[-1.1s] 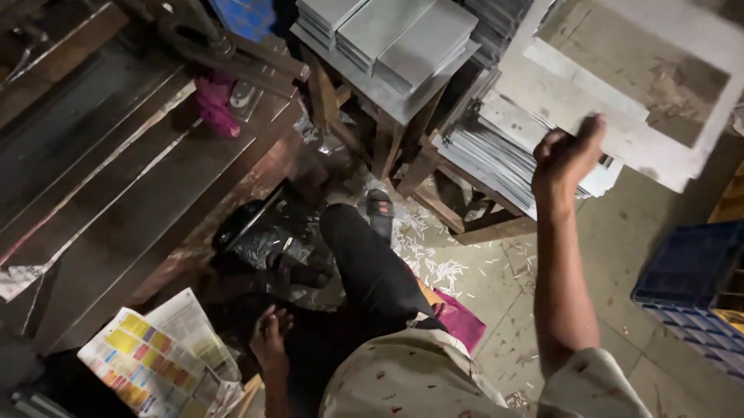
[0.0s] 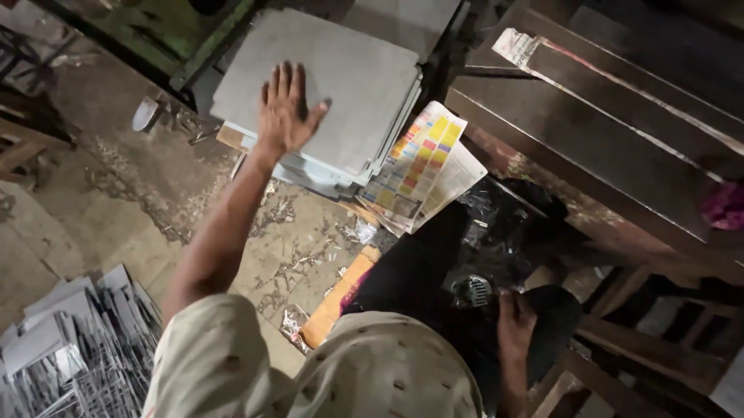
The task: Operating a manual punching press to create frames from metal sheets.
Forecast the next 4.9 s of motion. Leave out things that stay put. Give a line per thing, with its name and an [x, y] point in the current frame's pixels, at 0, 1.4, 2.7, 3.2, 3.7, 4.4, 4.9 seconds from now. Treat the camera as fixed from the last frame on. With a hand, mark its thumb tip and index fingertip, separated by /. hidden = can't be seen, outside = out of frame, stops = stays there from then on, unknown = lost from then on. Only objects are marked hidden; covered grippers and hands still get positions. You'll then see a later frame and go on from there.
grey metal sheet: [316, 91] [639, 109] [716, 70] [716, 70] [716, 70] [716, 70] [687, 94]
grey metal sheet: hidden [342, 92] [342, 92] [342, 92] [319, 92] [324, 116] [358, 156]
left hand: [327, 97]/[294, 58] [580, 127]/[575, 123] [650, 176]/[651, 179] [454, 176]/[461, 150] [348, 92]/[315, 55] [290, 159]/[295, 125] [310, 185]/[300, 171]
right hand: [502, 291]/[499, 291] [508, 306]/[499, 301] [506, 319]/[505, 312] [501, 315]/[494, 307] [479, 300]/[469, 305] [505, 264]/[508, 256] [711, 99]/[644, 110]

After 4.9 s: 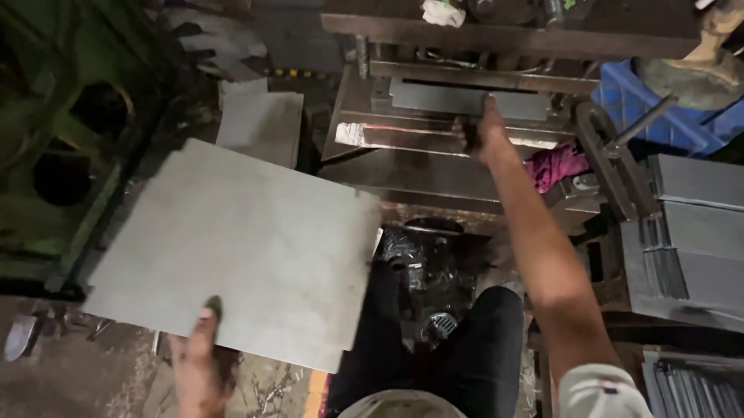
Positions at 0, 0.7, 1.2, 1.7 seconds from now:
grey metal sheet: [467, 101] [489, 251] [487, 271] [484, 276]
grey metal sheet: [236, 253] [419, 155] [449, 84] [456, 71]
left hand: [203, 299]/[198, 290] [387, 198]/[386, 192] [445, 107]/[441, 112] [440, 90]/[437, 102]
right hand: [492, 95]/[460, 119] [494, 291]/[498, 282] [502, 313]/[496, 315] [494, 328]/[500, 313]

